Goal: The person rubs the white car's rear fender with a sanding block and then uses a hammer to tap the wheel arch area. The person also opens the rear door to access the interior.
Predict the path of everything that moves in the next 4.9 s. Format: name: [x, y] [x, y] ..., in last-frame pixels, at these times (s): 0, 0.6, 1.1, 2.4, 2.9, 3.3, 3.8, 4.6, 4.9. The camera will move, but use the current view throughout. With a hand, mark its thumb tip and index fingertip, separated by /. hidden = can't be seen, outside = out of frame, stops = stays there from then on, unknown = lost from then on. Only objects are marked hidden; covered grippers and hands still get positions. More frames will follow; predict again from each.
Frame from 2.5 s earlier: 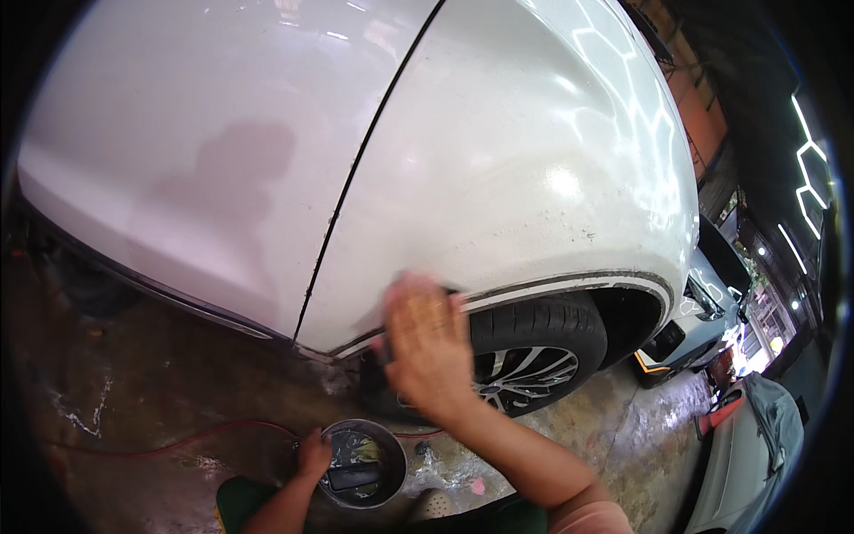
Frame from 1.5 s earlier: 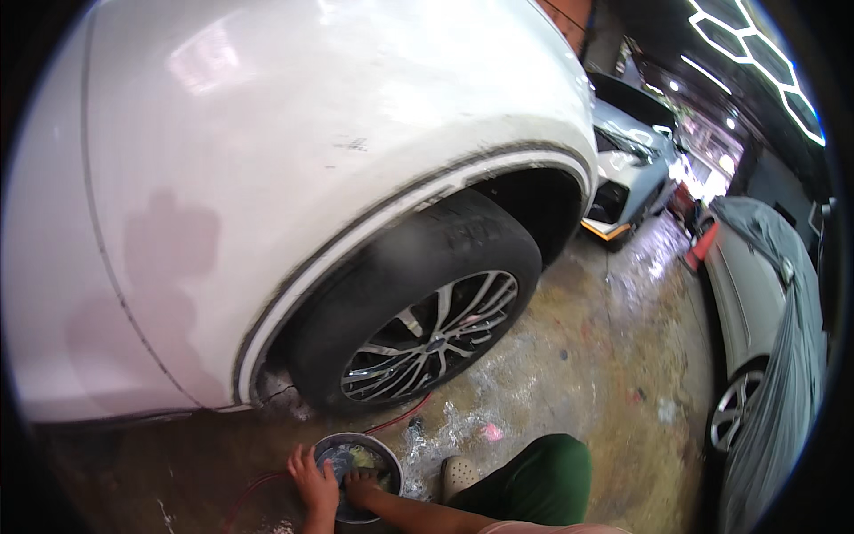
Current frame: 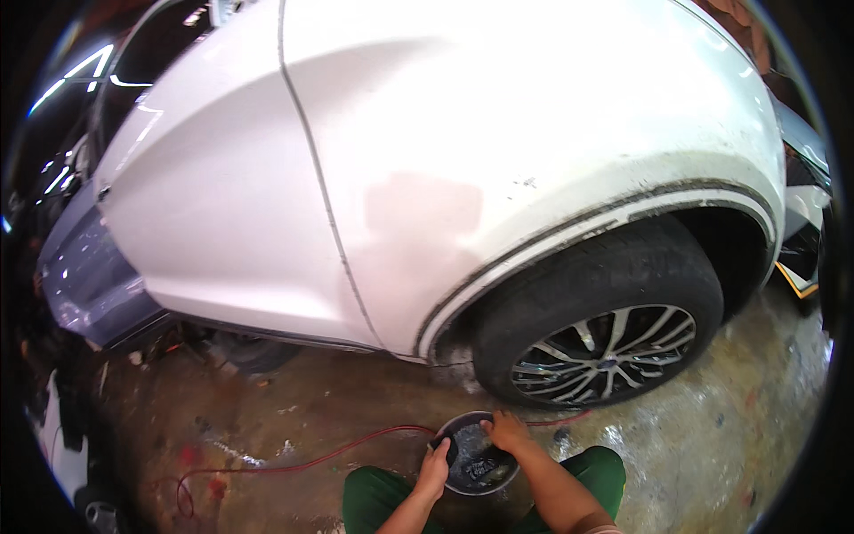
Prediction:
black sanding block: [444, 447] [397, 307] [399, 313] [361, 169] [363, 216] [379, 302] [364, 249] [362, 218] [381, 290]
left hand: [446, 439]/[444, 434] [443, 328]/[403, 288] [423, 314]/[379, 279] [395, 180]/[346, 145] [391, 228]/[345, 194] [406, 307]/[361, 281] [383, 250]/[348, 221] [373, 208]/[339, 183] [399, 282]/[360, 249]
right hand: [484, 422]/[496, 415] [471, 412]/[483, 417] stops

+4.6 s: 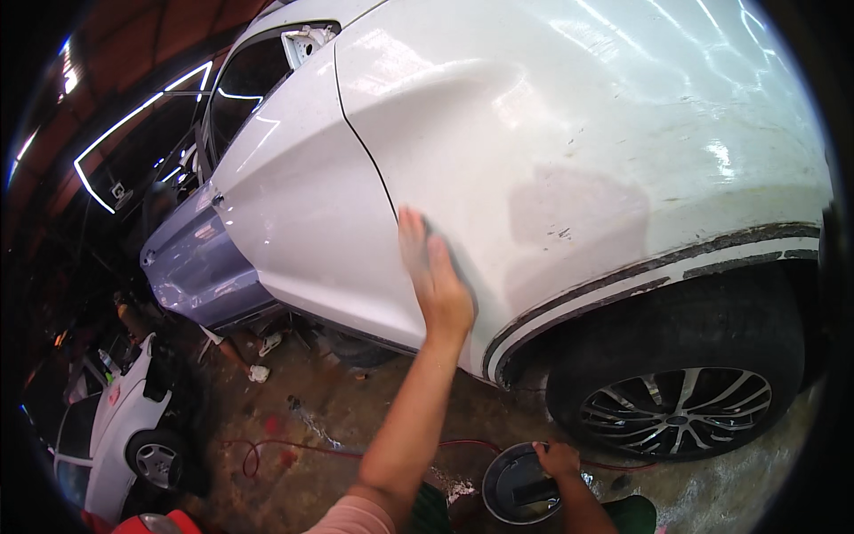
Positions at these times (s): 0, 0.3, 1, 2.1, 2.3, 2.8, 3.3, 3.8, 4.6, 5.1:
black sanding block: [430, 247] [443, 315] [425, 190] [479, 283] [490, 226] [545, 210] [617, 240] [685, 222] [481, 302] [486, 256]
left hand: [437, 240]/[412, 213] [461, 310]/[429, 275] [455, 203]/[418, 161] [520, 322]/[487, 263] [532, 262]/[504, 188] [597, 259]/[571, 171] [667, 325]/[661, 220] [730, 310]/[730, 200] [532, 337]/[493, 288] [548, 284]/[501, 228]

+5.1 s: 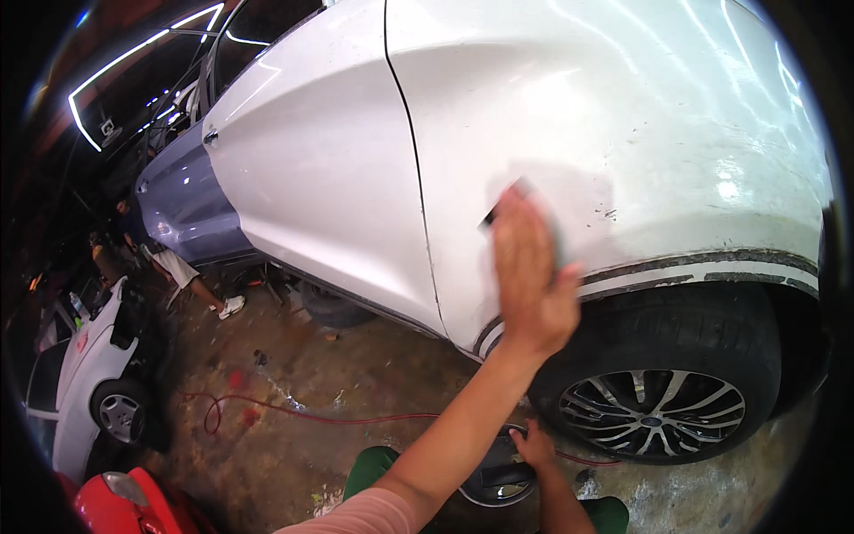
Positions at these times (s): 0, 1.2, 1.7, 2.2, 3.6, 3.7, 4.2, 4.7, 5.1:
black sanding block: [518, 224] [449, 273] [475, 372] [511, 417] [496, 408] [496, 408] [504, 409] [489, 409] [502, 420]
left hand: [575, 262]/[538, 199] [489, 289]/[449, 251] [491, 386]/[473, 354] [506, 427]/[516, 413] [491, 416]/[498, 412] [491, 415]/[499, 412] [501, 415]/[508, 413] [486, 412]/[492, 413] [496, 438]/[499, 414]
right hand: [513, 432]/[529, 422] [517, 431]/[534, 421] [522, 437]/[537, 430] [524, 445]/[536, 435] [445, 277]/[429, 218] [448, 303]/[433, 248] [468, 350]/[450, 304] [475, 337]/[462, 287] [505, 403]/[504, 410]

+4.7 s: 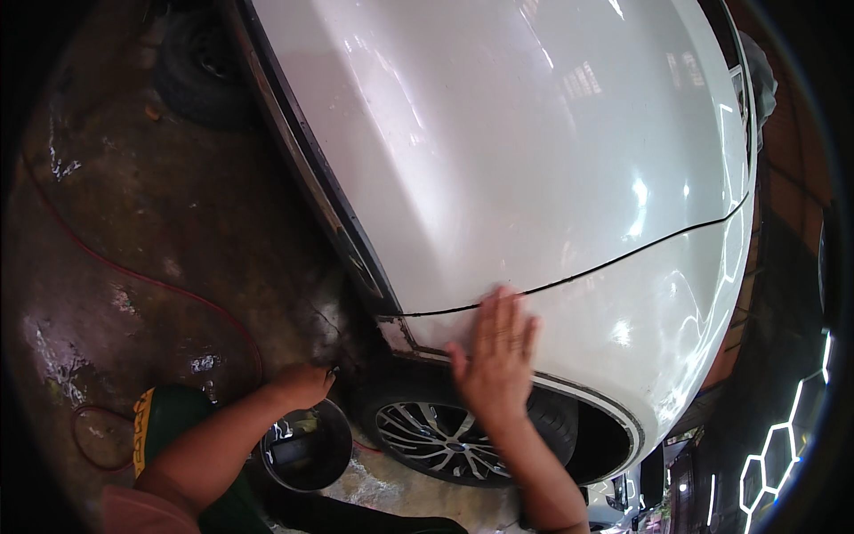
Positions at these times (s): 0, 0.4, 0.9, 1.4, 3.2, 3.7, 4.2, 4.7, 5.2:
black sanding block: [330, 374] [358, 404] [305, 425] [436, 359] [602, 283] [565, 300] [504, 320] [453, 333] [479, 326]
left hand: [331, 379]/[325, 376] [350, 424]/[357, 396] [306, 401]/[309, 377] [306, 403]/[303, 394] stops
right hand: [452, 345]/[492, 297] [373, 390]/[352, 386] [290, 431]/[295, 410] [427, 386]/[415, 341] [562, 311]/[575, 275] [569, 317]/[579, 279] [516, 337]/[518, 302] [470, 343]/[466, 312] [494, 340]/[488, 310]

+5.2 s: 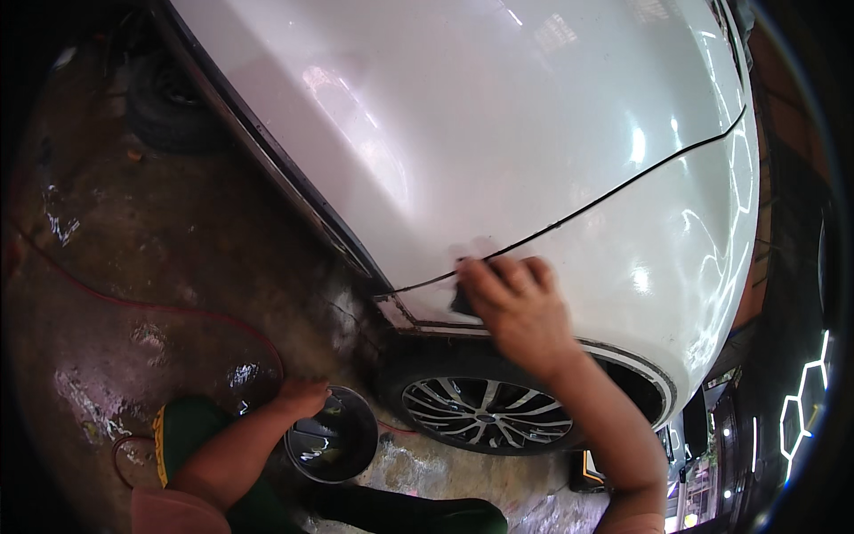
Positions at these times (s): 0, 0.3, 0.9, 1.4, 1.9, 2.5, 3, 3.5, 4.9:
black sanding block: [471, 291] [451, 302] [462, 299] [445, 301] [422, 297] [426, 299] [461, 298] [539, 241] [583, 231]
right hand: [489, 303]/[477, 272] [469, 314]/[456, 285] [462, 313]/[455, 286] [434, 320]/[426, 297] [419, 320]/[413, 300] [415, 320]/[409, 296] [472, 307]/[467, 275] [527, 275]/[535, 236] [571, 258]/[582, 222]

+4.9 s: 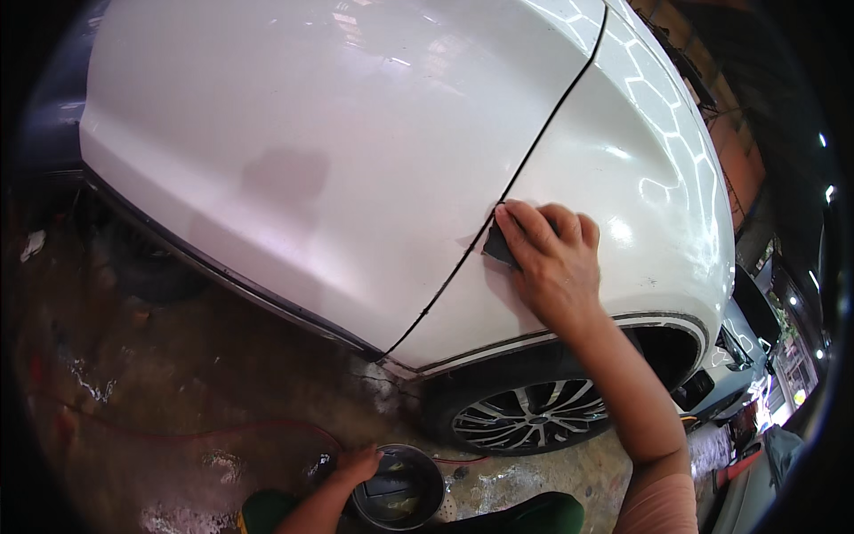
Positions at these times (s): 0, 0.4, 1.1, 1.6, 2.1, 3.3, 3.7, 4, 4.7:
black sanding block: [507, 238] [488, 266] hidden hidden hidden [712, 350] [670, 219] [724, 304] [686, 249]
left hand: [382, 454]/[374, 452] [379, 454]/[372, 450] [371, 453]/[363, 449] [393, 450]/[393, 441] [368, 490]/[361, 488] [742, 216]/[743, 220] [737, 224]/[737, 226] [739, 223]/[739, 223] [737, 242]/[728, 243]
right hand: [509, 266]/[500, 231] [486, 298]/[481, 264] [365, 486]/[368, 485] [365, 500]/[365, 492] [368, 488]/[368, 486] [719, 347]/[707, 347] [651, 188]/[676, 218] [713, 270]/[719, 298] [670, 205]/[688, 243]

